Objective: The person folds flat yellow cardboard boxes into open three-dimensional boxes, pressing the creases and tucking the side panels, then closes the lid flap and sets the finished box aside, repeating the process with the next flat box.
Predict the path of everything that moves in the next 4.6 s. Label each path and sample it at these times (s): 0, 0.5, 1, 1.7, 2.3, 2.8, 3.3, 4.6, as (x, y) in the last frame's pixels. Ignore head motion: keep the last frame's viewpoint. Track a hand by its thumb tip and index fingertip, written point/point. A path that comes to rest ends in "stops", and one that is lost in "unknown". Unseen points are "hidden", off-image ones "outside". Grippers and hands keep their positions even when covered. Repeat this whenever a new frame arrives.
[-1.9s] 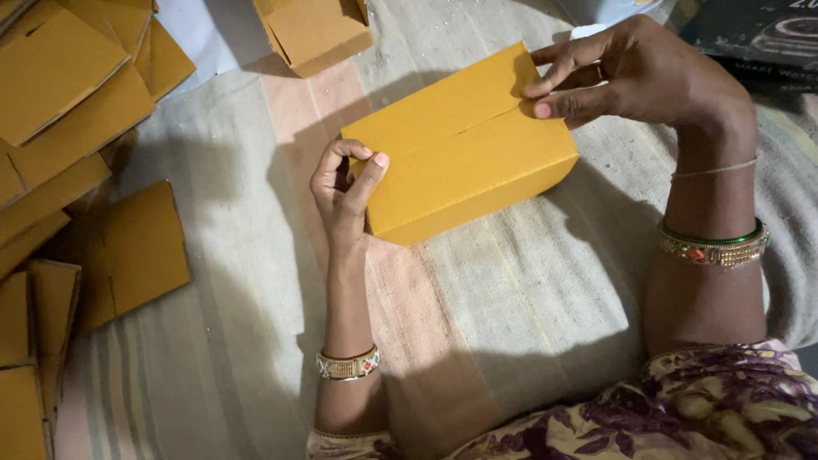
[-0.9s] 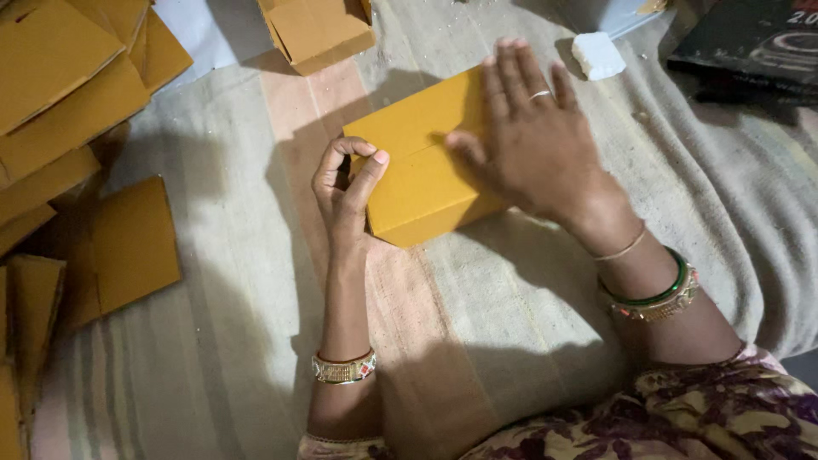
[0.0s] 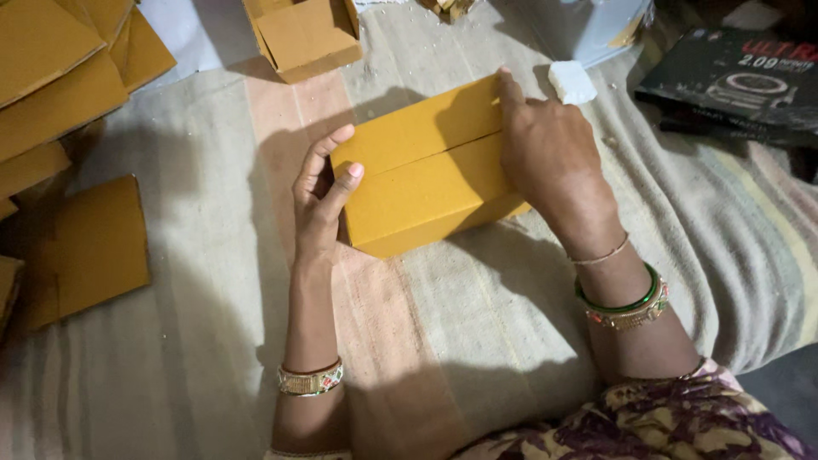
yellow cardboard box: (432, 161) (433, 161) (416, 157) (411, 105) (420, 154) (424, 156) (425, 154) (438, 162)
left hand: (357, 166)/(345, 132) (355, 168)/(364, 177) (339, 183)/(343, 156) (376, 208)/(348, 171) (401, 256)/(395, 200) (391, 210)/(386, 204) (394, 206)/(323, 161) (391, 219)/(341, 167)
right hand: (522, 118)/(507, 68) (515, 105)/(519, 70) (486, 115)/(501, 69) (507, 125)/(490, 76) (502, 166)/(482, 139) (495, 123)/(488, 104) (485, 141)/(468, 42) (481, 107)/(473, 99)

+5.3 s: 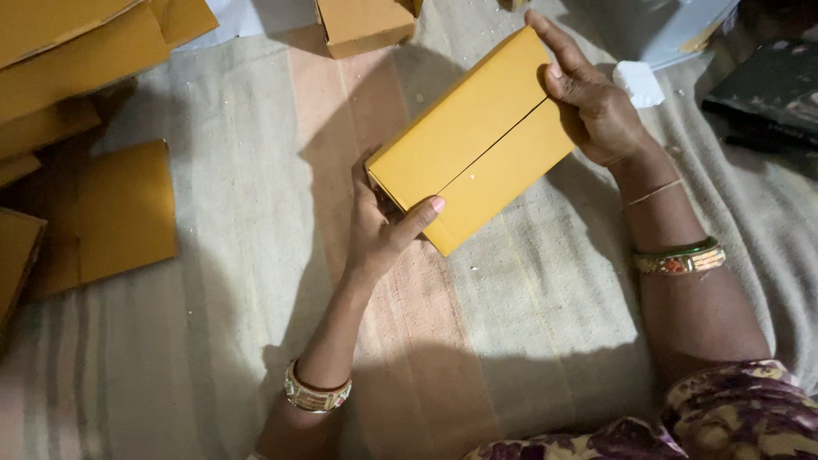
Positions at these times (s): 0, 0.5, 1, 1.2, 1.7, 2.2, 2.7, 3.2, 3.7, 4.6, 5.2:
yellow cardboard box: (476, 143) (473, 147) (460, 132) (452, 121) (444, 119) (439, 120) (445, 113) (454, 122) (458, 130) (444, 143) (451, 136)
left hand: (433, 203)/(388, 150) (428, 191)/(392, 134) (414, 176)/(374, 110) (410, 159)/(337, 96) (510, 159)/(490, 25) (501, 158)/(479, 34) (464, 177)/(411, 60) (429, 162)/(376, 99) (418, 154)/(398, 120) (404, 162)/(387, 136) (407, 160)/(387, 127)
right hand: (547, 70)/(529, 21) (555, 54)/(518, 35) (543, 37)/(505, 33) (538, 39)/(505, 27) (533, 41)/(506, 25) (506, 58)/(499, 34) (508, 50)/(498, 30) (523, 44)/(506, 24) (443, 155)/(439, 80) (513, 56)/(519, 6) (432, 157)/(421, 89)

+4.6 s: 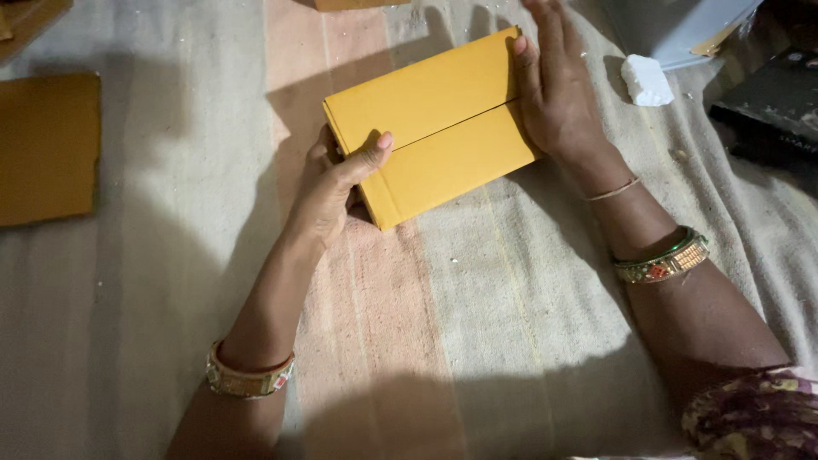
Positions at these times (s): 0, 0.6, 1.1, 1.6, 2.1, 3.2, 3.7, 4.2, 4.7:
yellow cardboard box: (432, 129) (441, 121) (439, 120) (448, 119) (440, 121) (488, 131) (483, 114) (438, 106) (420, 104)
left hand: (387, 142)/(370, 116) (390, 140)/(371, 107) (397, 137)/(375, 111) (396, 145)/(378, 110) (397, 144)/(374, 112) (477, 187)/(438, 118) (478, 173)/(378, 58) (513, 132)/(535, 11) (502, 150)/(482, 18)
right hand: (515, 42)/outside (418, 141)/(413, 63) (510, 49)/outside (398, 185)/(382, 100) (503, 65)/(513, 1) (600, 29)/(576, 33) (589, 7)/(549, 19) (550, 11)/(527, 10) (528, 16)/(517, 37)

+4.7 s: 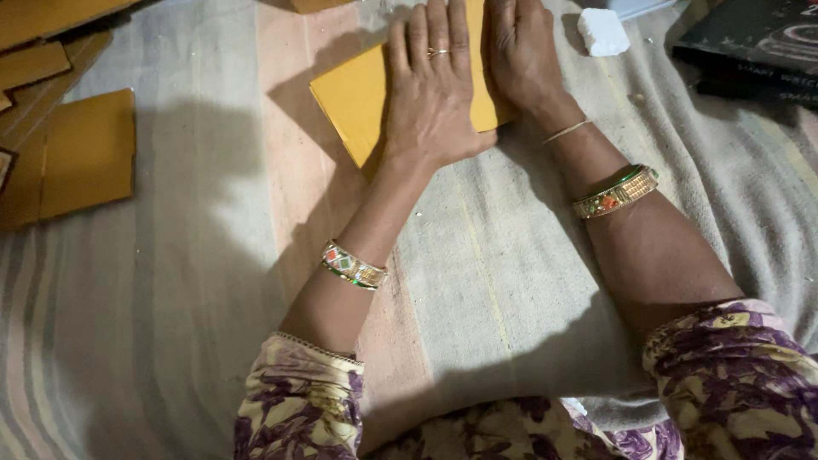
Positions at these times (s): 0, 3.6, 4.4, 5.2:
yellow cardboard box: (409, 87) (436, 84) (439, 99) (428, 99)
left hand: (491, 122)/outside (405, 131)/(374, 84) (396, 123)/(397, 92) (378, 128)/(383, 100)
right hand: outside/(499, 11) (511, 16)/(511, 22) (485, 37)/(478, 32) (469, 38)/(463, 40)

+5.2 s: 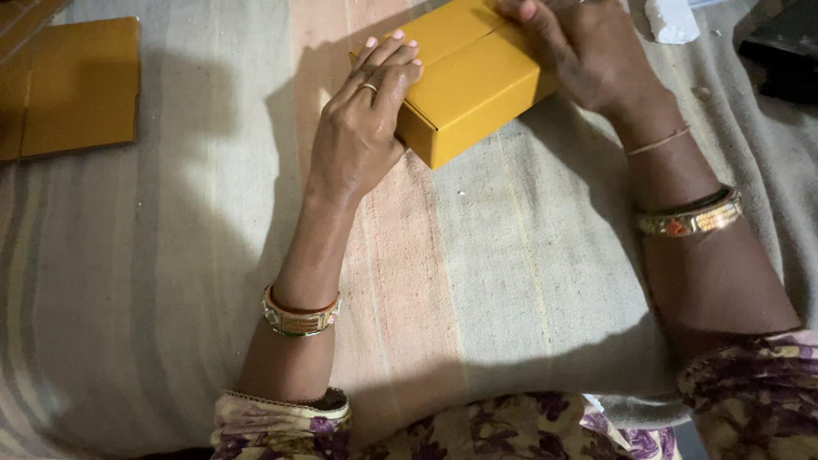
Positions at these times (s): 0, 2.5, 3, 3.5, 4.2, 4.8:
yellow cardboard box: (463, 74) (470, 59) (466, 57) (463, 63) hidden hidden
left hand: (403, 100)/(416, 69) (440, 111)/(401, 61) (439, 114)/(401, 59) (412, 100)/(398, 64) outside (45, 111)/(34, 134)

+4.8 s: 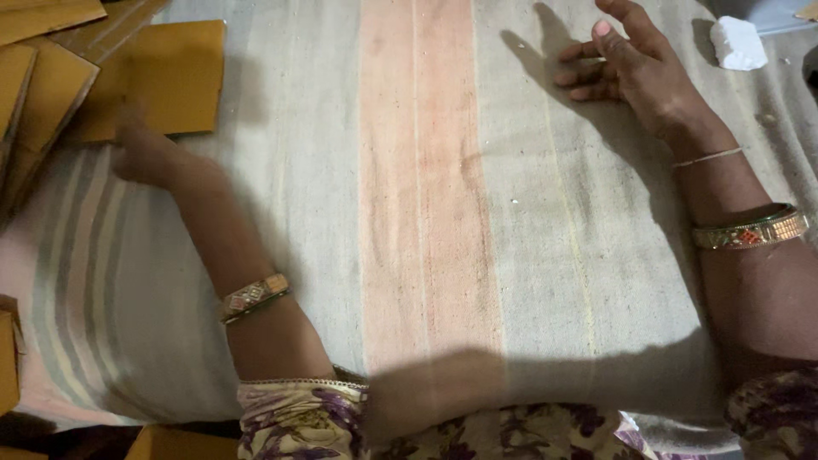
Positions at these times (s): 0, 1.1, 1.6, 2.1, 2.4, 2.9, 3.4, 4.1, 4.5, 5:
yellow cardboard box: (141, 83) (471, 59) (479, 69) (491, 41) (513, 42) (516, 50) (511, 58) (562, 74) (571, 77) (567, 82)
left hand: (125, 98)/(112, 118) (372, 78)/(302, 40) (378, 112)/(370, 94) (372, 18)/outside outside (498, 32)/outside outside (449, 27)/(408, 11) (435, 98)/(485, 60) (502, 90)/(476, 108)
right hand: (600, 27)/outside (631, 23)/(636, 26) unknown

